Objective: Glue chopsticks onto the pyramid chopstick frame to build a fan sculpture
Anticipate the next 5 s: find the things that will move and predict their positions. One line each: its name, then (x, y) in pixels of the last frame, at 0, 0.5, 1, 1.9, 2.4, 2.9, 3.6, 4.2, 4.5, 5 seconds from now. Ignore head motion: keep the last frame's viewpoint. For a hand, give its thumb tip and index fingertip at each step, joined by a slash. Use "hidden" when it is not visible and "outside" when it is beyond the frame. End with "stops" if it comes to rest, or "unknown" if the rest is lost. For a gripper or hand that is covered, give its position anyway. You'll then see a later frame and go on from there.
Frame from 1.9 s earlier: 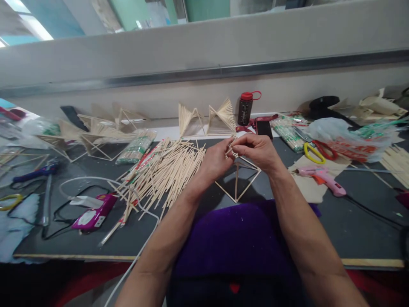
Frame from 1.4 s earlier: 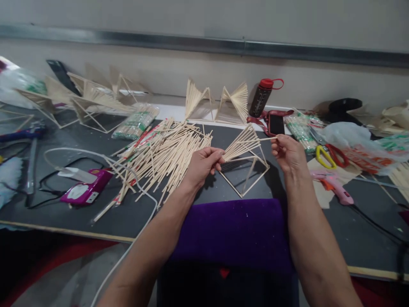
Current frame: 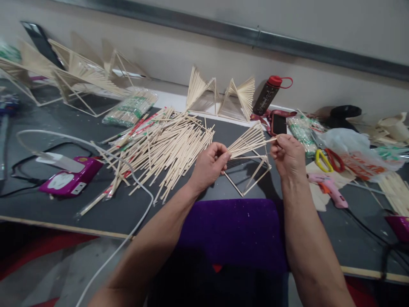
right hand: (277, 138)/(278, 141) (276, 138)/(278, 140) (275, 142)/(277, 143) (271, 144)/(272, 145) (271, 144)/(270, 146) (270, 144)/(268, 147) (270, 146)/(264, 146) (269, 145)/(264, 144) stops

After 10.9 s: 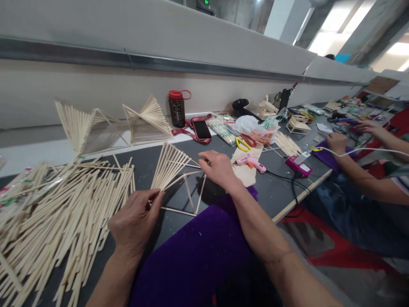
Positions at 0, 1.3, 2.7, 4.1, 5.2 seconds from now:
pink hot glue gun: (252, 163) (235, 133) (217, 142) (217, 156) (216, 156)
right hand: (203, 160)/(198, 157) (238, 152)/(237, 153) (214, 151)/(213, 157) (215, 163)/(220, 174) (214, 164)/(218, 173)

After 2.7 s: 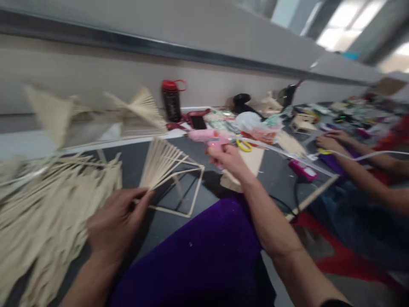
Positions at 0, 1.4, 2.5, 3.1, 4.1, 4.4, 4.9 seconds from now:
pink hot glue gun: (212, 141) (212, 156) (211, 156) (244, 132) (253, 166) (254, 169) (254, 169)
right hand: (208, 151)/(208, 157) (209, 165)/(215, 176) (208, 165)/(213, 175) (241, 134)/(240, 144) (252, 161)/(259, 163) (204, 155)/(201, 158) (188, 157)/(186, 157)

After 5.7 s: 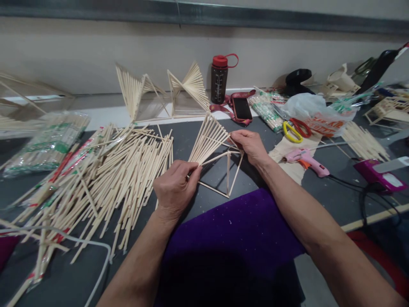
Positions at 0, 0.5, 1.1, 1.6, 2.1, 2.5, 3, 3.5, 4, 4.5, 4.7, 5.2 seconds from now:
single wooden chopstick: (215, 151) (215, 150) (215, 151) (215, 152) (215, 152) (216, 152) (215, 151) (215, 152) (216, 152) (221, 153) stops
left hand: (199, 169)/(197, 169) (198, 169)/(197, 168) (198, 170)/(197, 169) (198, 171)/(197, 169) (198, 170)/(198, 169) (199, 170)/(198, 170) (199, 170)/(198, 170) (199, 170)/(197, 170) (200, 170)/(198, 171) (208, 175)/(207, 173) (209, 175)/(211, 174) (206, 161)/(204, 149)

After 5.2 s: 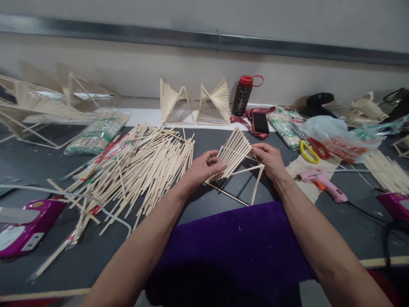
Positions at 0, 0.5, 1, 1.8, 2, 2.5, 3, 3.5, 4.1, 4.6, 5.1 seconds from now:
pyramid chopstick frame with partial fan: (236, 166) (234, 167) (234, 164) (234, 166) (234, 167) (234, 166) (235, 165) (236, 165) (236, 165) (236, 165) (222, 154)
left hand: (225, 165)/(223, 154) (234, 169)/(237, 168) (236, 163)/(239, 165) (240, 169)/(239, 169) (240, 170)/(238, 170) (240, 170)/(240, 170) (240, 170)/(239, 169) (240, 169)/(240, 169) (241, 170)/(240, 170) (241, 170)/(240, 170) (236, 154)/(232, 155)
right hand: (252, 149)/(251, 147) (247, 148)/(246, 147) (241, 144)/(240, 142) (242, 146)/(241, 144) (242, 146)/(241, 144) (241, 146)/(240, 144) (244, 144)/(241, 143) (243, 144)/(240, 145) (244, 144)/(241, 142) (245, 144)/(242, 144) (268, 125)/(271, 126)

